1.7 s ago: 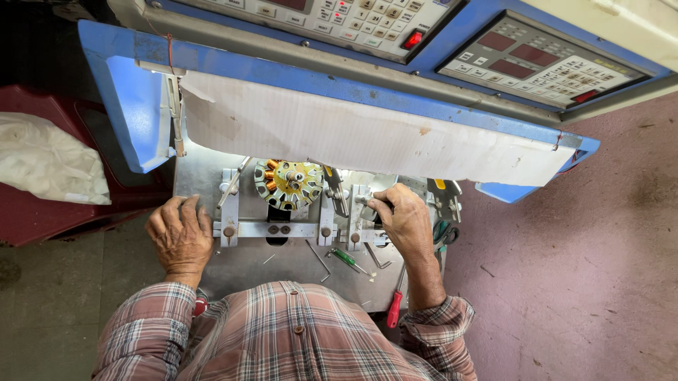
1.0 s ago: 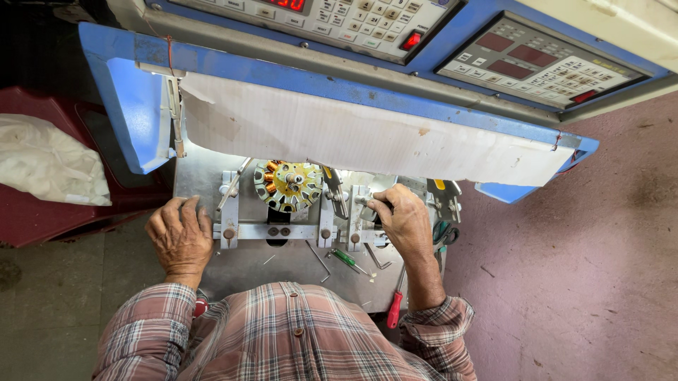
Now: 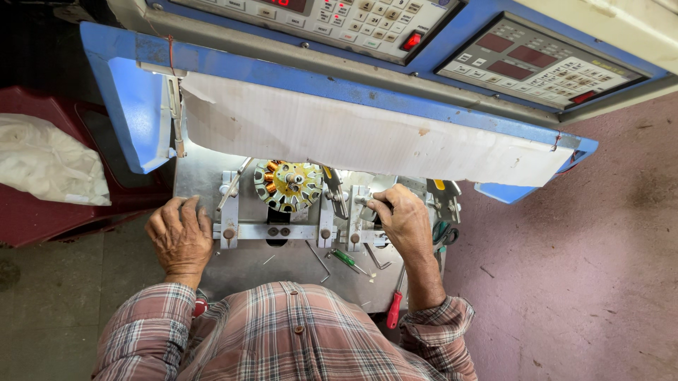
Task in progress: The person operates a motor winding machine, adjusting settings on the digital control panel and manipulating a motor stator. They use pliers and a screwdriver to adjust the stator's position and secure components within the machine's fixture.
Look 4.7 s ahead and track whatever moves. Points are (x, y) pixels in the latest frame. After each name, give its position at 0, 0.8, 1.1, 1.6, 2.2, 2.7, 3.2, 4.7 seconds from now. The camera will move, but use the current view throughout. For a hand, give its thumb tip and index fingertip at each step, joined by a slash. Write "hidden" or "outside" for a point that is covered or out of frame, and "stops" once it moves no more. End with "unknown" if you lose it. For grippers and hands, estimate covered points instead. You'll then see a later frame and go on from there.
left hand: (205, 212)/(194, 200) (210, 219)/(197, 203) (220, 249)/(205, 224) (222, 251)/(209, 227) (221, 249)/(209, 226) (219, 250)/(209, 227) (219, 250)/(209, 228) (220, 258)/(210, 238)
right hand: (370, 201)/(376, 200) (369, 200)/(376, 198) (370, 200)/(376, 197) (371, 200)/(377, 198) (371, 200)/(377, 198) (371, 200)/(377, 198) (371, 200)/(377, 198) (342, 265)/(348, 258)

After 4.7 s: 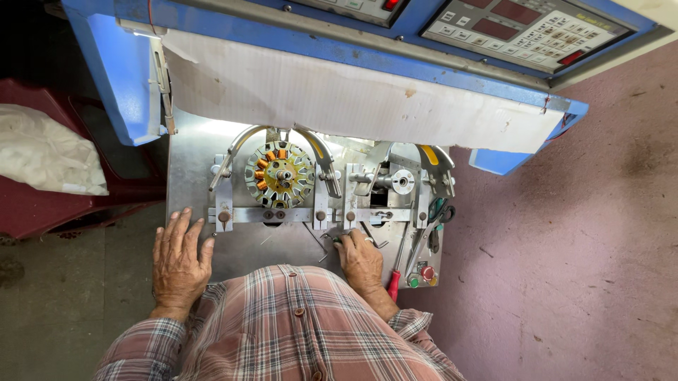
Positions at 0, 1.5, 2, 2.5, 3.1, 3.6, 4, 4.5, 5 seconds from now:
green-handled screwdriver: (341, 242) (320, 154) (334, 165) (332, 169) (333, 168) (329, 162) stops
left hand: (212, 242)/(201, 222) (232, 211)/(224, 205) (223, 249)/(207, 229) (223, 248)/(210, 229) (222, 248)/(211, 234) unknown
right hand: (335, 247)/(341, 240) (321, 163)/(327, 152) (336, 175)/(344, 161) (334, 180)/(343, 165) (335, 179)/(345, 166) (332, 173)/(341, 159) stops

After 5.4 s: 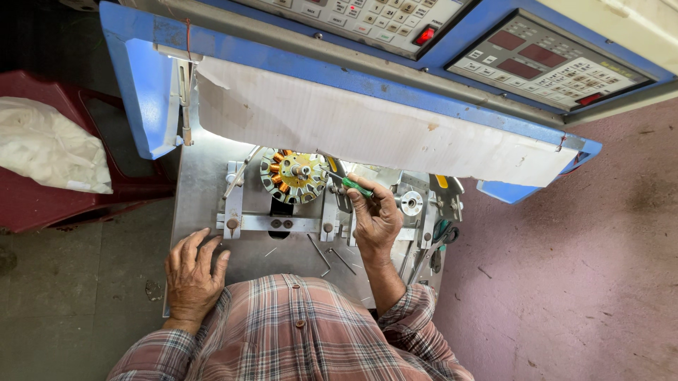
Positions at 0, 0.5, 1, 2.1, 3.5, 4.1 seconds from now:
right hand: (351, 193)/(360, 181) (354, 189)/(364, 176) (353, 191)/(364, 177) (352, 191)/(362, 177) (342, 197)/(350, 185) (346, 207)/(354, 195)

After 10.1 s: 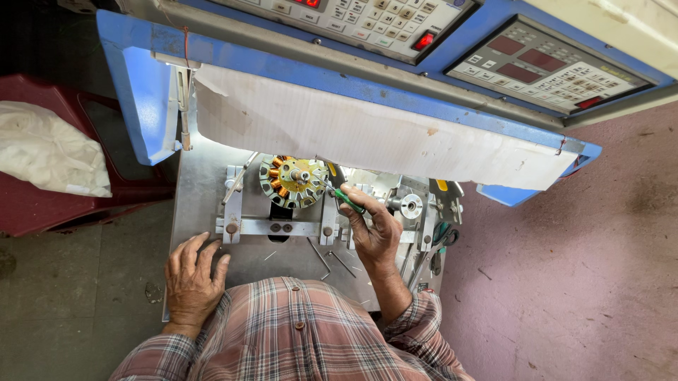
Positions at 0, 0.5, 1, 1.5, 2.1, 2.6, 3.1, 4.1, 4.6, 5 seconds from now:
green-handled screwdriver: (341, 196) (342, 197) (343, 197) (343, 199) (342, 198) (341, 205) (357, 228) (352, 222) stops
right hand: (343, 207)/(351, 196) (343, 208)/(352, 196) (343, 209)/(352, 198) (344, 211)/(352, 199) (343, 210)/(351, 198) (345, 214)/(355, 201) (346, 223)/(356, 208) (340, 224)/(347, 208) stops

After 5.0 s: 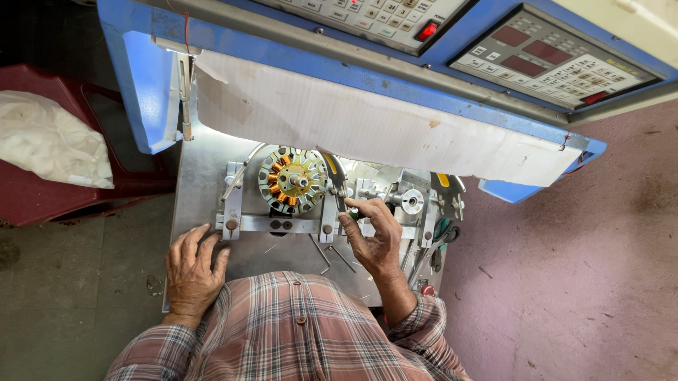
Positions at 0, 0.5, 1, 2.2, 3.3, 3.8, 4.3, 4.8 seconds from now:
green-handled screwdriver: (353, 215) (353, 214) (354, 215) (350, 214) (316, 255) (307, 257) stops
right hand: (340, 217)/(349, 201) (340, 217)/(348, 201) (341, 216)/(349, 200) (337, 217)/(345, 201) (314, 263)/(315, 248) (309, 265)/(307, 252) (308, 269)/(305, 255) (306, 270)/(303, 257)

